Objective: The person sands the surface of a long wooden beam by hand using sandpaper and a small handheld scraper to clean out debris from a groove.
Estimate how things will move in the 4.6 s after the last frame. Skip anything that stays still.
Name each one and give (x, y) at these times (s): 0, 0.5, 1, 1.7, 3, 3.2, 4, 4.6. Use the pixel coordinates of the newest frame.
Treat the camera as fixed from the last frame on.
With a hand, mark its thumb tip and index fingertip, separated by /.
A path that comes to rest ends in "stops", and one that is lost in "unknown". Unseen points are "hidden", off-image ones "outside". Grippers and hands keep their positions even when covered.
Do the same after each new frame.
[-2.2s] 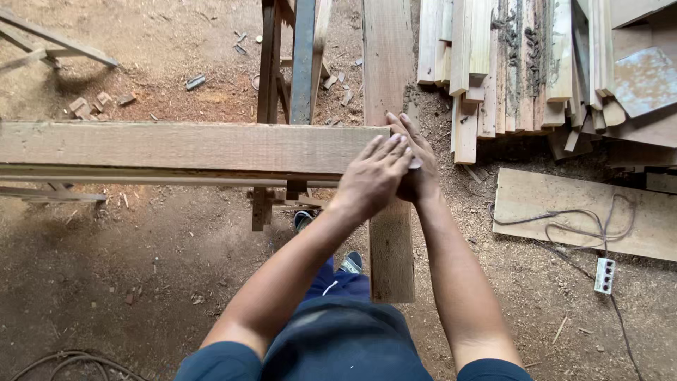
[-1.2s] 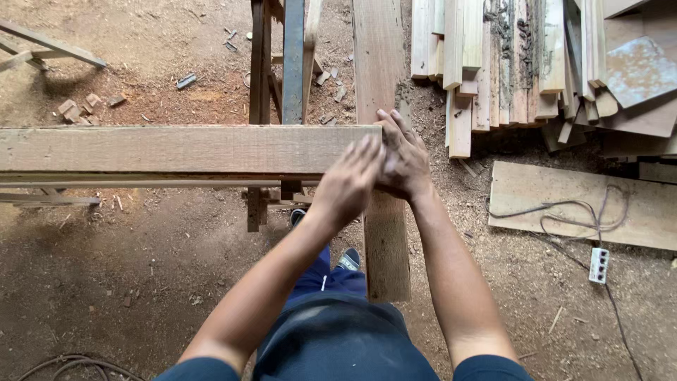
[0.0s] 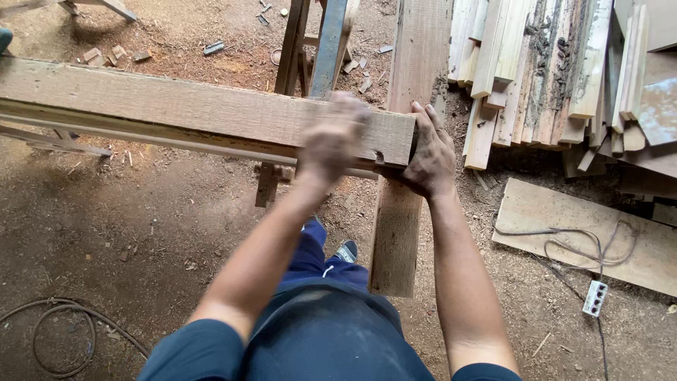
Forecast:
small folded piece of sandpaper: (357, 111) (207, 118) (235, 124) (259, 129) (267, 115) (327, 124) (345, 117) hidden
left hand: (355, 116)/(361, 114) (217, 111)/(221, 97) (243, 143)/(252, 128) (258, 131)/(266, 121) (260, 110)/(265, 101) (311, 125)/(326, 116) (303, 152)/(304, 74) (298, 156)/(294, 84)
right hand: (379, 165)/(416, 113) (371, 159)/(409, 102) (372, 159)/(407, 102) (377, 152)/(416, 100) (375, 160)/(420, 107) (371, 158)/(414, 106) (297, 123)/(330, 91) (355, 114)/(378, 91)

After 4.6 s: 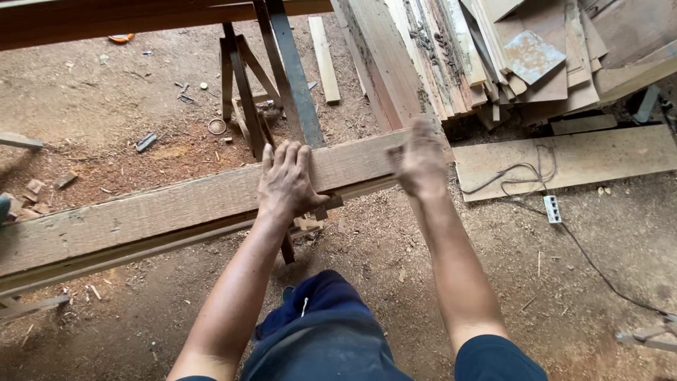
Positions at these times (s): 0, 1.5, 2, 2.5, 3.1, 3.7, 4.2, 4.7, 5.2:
small folded piece of sandpaper: hidden (413, 140) (419, 131) (375, 156) (399, 146) (432, 144) (420, 146) (432, 126) (436, 124)
left hand: (333, 203)/(303, 143) (332, 197)/(301, 138) (335, 199)/(303, 142) (327, 190)/(300, 136) (330, 195)/(298, 137) stops
right hand: (372, 145)/(400, 120) (387, 140)/(427, 115) (399, 131)/(436, 104) (347, 172)/(374, 126) (395, 149)/(407, 142) (366, 175)/(365, 152) (420, 142)/(424, 139) (426, 123)/(422, 132) (432, 122)/(426, 135)

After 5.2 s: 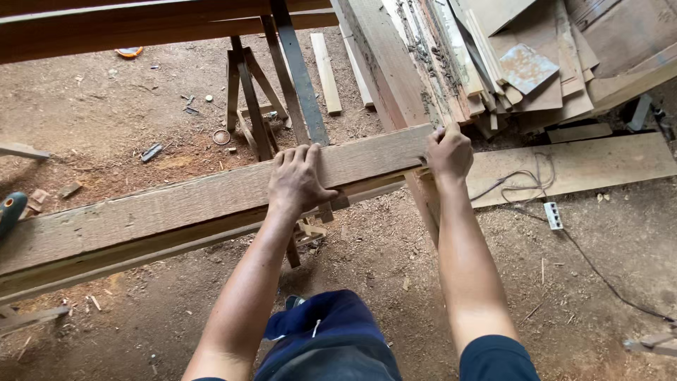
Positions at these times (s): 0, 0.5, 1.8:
small folded piece of sandpaper: (437, 132) hidden (364, 159)
right hand: (433, 130)/(427, 143) (414, 123)/(412, 134) (359, 167)/(361, 176)

